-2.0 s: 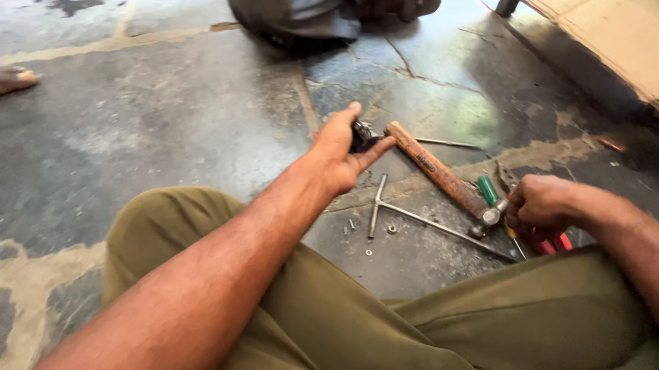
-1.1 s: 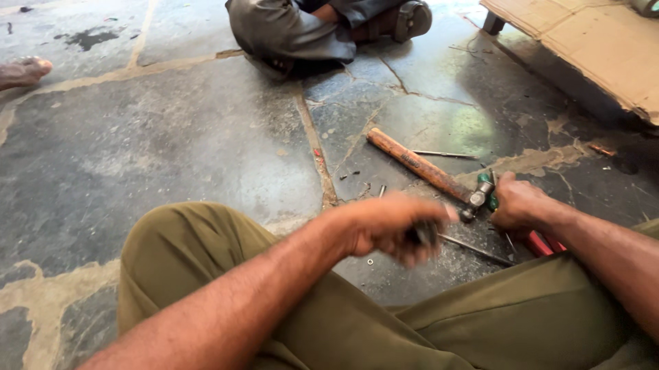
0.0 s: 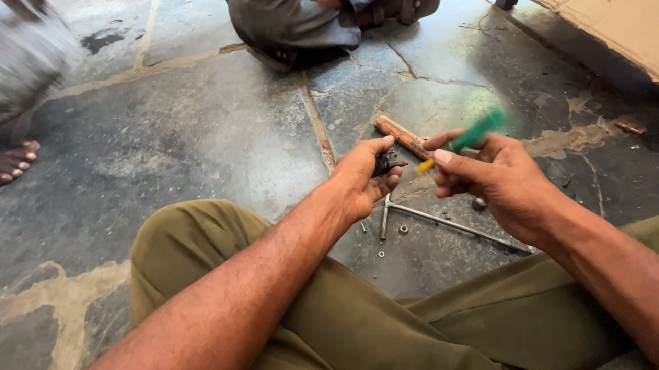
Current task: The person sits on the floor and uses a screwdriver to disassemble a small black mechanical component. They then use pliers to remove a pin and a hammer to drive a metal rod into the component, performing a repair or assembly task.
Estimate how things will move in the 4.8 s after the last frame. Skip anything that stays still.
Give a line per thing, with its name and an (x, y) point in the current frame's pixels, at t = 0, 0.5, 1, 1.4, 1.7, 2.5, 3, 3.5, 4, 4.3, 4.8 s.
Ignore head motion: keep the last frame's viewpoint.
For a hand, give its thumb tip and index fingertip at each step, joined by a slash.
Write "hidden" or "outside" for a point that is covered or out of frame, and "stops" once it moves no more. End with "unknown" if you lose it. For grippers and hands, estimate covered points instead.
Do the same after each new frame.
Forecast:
small black round component: (385, 162) (370, 152) (365, 153) (370, 152) (373, 128) (365, 129) (385, 139) (376, 139) (373, 140) stops
green and yellow screwdriver: (445, 153) (434, 155) (438, 146) (438, 154) (441, 144) (432, 161) (452, 154) stops
left hand: (389, 138)/(387, 151) (364, 127)/(367, 142) (359, 127)/(367, 143) (360, 124)/(377, 144) (351, 100)/(387, 122) (355, 100)/(380, 113) (375, 108)/(388, 126) (367, 109)/(383, 121) (364, 106)/(380, 120) stops
right hand: (442, 157)/(433, 148) (500, 100)/(420, 151) (448, 140)/(434, 140) (431, 169)/(422, 139) (431, 156)/(426, 124) (424, 171)/(417, 145) (442, 163)/(440, 143) (448, 164)/(444, 140) (449, 166)/(441, 144) (450, 164)/(442, 140) (445, 167)/(442, 143)

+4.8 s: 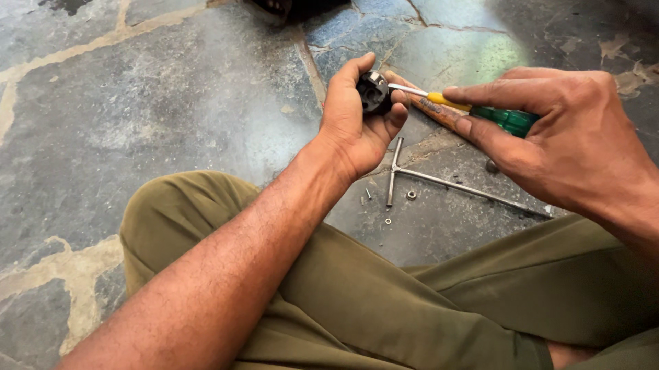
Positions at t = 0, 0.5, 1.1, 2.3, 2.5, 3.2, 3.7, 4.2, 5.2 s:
small black round component: (374, 92) (372, 92) (376, 90) (387, 95) (391, 95) (386, 95) (394, 99) (404, 110) (388, 93)
green and yellow screwdriver: (468, 107) (466, 108) (475, 100) (473, 107) (472, 110) (499, 101) (492, 107) (491, 125) (469, 107)
left hand: (368, 53)/(388, 75) (373, 55)/(383, 73) (371, 51)/(386, 72) (384, 56)/(396, 81) (389, 58)/(399, 81) (384, 53)/(398, 84) (398, 60)/(406, 90) (416, 72)/(414, 100) (374, 65)/(402, 63)
right hand: (462, 125)/(459, 96) (457, 125)/(451, 95) (473, 112)/(466, 84) (474, 128)/(459, 102) (468, 127)/(458, 99) (494, 118)/(485, 90) (491, 125)/(477, 102) (491, 131)/(473, 114) (469, 114)/(464, 95)

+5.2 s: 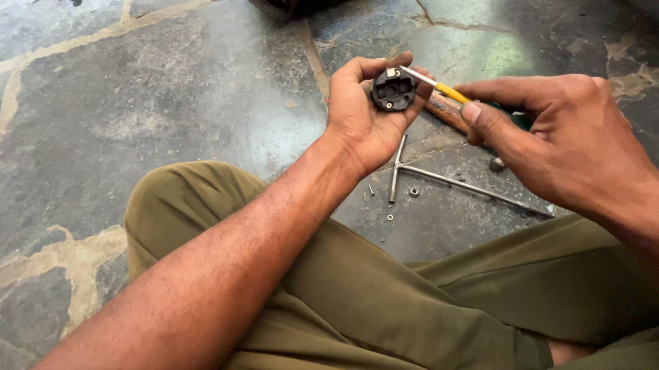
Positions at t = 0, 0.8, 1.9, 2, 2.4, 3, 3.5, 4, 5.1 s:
small black round component: (392, 89) (395, 90) (404, 82) (405, 82) (405, 82) (411, 81) (412, 56) (423, 44) (411, 56)
green and yellow screwdriver: (473, 104) (473, 110) (479, 105) (478, 107) (477, 105) (485, 104) (552, 65) (532, 69) (498, 104)
left hand: (379, 61)/(407, 59) (384, 61)/(403, 63) (386, 60)/(409, 55) (386, 59)/(409, 53) (393, 58)/(408, 44) (407, 59)/(415, 33) (441, 60)/(405, 9) (447, 59)/outside (414, 75)/(435, 19)
right hand: (473, 111)/(468, 92) (472, 117)/(467, 101) (480, 109)/(471, 105) (481, 112)/(473, 105) (477, 111)/(471, 101) (496, 109)/(482, 106) (550, 72)/(534, 76) (514, 75)/(512, 57) (493, 115)/(494, 92)

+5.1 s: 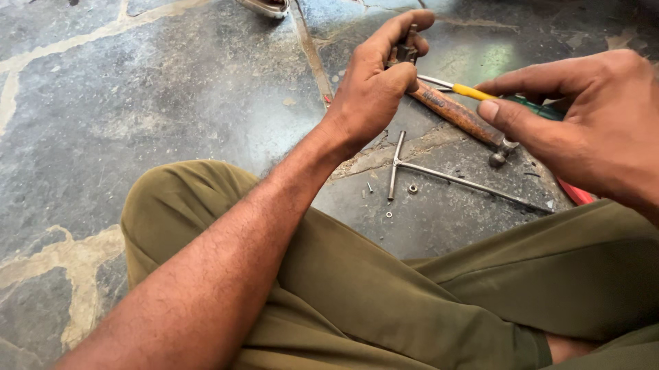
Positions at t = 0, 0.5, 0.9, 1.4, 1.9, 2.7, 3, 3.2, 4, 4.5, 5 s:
small black round component: (406, 53) (390, 67) (401, 82) (391, 82) (392, 89) (393, 131) (409, 150) (408, 139) (430, 138) (427, 143) (433, 149)
green and yellow screwdriver: (493, 100) (465, 121) (462, 128) (446, 126) (448, 131) (481, 96) (509, 71) (486, 87) (466, 99) (469, 106) (459, 101)
left hand: (409, 72)/(429, 15) (403, 33)/(411, 28) (409, 39)/(414, 59) (393, 32)/(404, 67) (392, 36)/(404, 74) (414, 118)/(408, 116) (413, 165)/(418, 144) (422, 157)/(414, 132) (424, 152)/(426, 109) (424, 159)/(431, 127) (461, 123)/(460, 107)
right hand: (489, 111)/(489, 88) (487, 103)/(437, 129) (477, 112)/(433, 135) (449, 126)/(432, 143) (452, 128)/(430, 151) (495, 108)/(505, 84) (514, 59)/(516, 41) (495, 75)/(500, 42) (481, 81)/(477, 53) (478, 88)/(475, 63) (477, 81)/(468, 57)

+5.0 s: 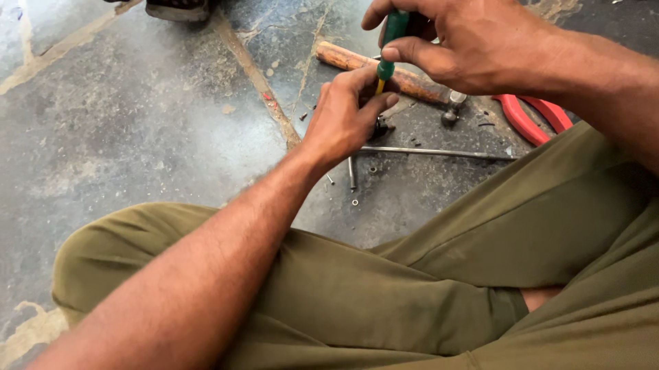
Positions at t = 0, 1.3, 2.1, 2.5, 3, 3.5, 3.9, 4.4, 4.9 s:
green and yellow screwdriver: (384, 74) (375, 64) (381, 69) (385, 74) (384, 75) (386, 77) (383, 77) (372, 71) (390, 83)
red-handled pliers: (523, 106) (520, 107) (511, 75) (562, 6) (449, 3) (429, 50) (450, 2) outside (468, 6)
left hand: (394, 96)/(391, 78) (390, 82)/(388, 90) (392, 90)/(388, 92) (392, 96)/(387, 92) (392, 98)/(387, 92) (392, 100)/(387, 94) (393, 101)/(387, 95) (386, 92)/(382, 90) (394, 105)/(389, 98)
right hand: (393, 50)/(379, 25) (492, 131)/(520, 98) (479, 49)/(498, 76) outside (456, 66)/outside (451, 100)/(433, 4) (448, 63)/outside (455, 57)/outside (448, 63)/outside

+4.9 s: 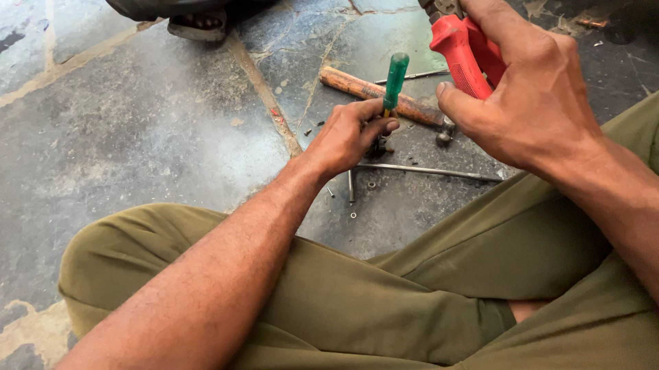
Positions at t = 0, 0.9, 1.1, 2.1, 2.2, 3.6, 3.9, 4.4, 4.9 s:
small black round component: (378, 146) (378, 146) (378, 146) (378, 146) (378, 146) (393, 88) (390, 85) (397, 81) (393, 80)
green and yellow screwdriver: (390, 104) (388, 114) (377, 97) (381, 96) (373, 88) (327, 39) (335, 36) stops
red-handled pliers: (458, 39) (426, 89) (460, 40) (447, 116) (448, 113) (441, 170) stops
left hand: (394, 123)/(389, 117) (395, 131)/(388, 127) (389, 118)/(383, 119) (389, 115)/(387, 116) (384, 104)/(382, 110) (408, 107)/(360, 72) (409, 97)/(361, 69) stops
right hand: (442, 86)/outside (439, 128)/(425, 43) (458, 90)/outside (430, 145)/(456, 98) (432, 141)/(462, 94) (432, 66)/(431, 47) (406, 95)/(405, 65) (414, 86)/(410, 69) (414, 83)/(419, 59)

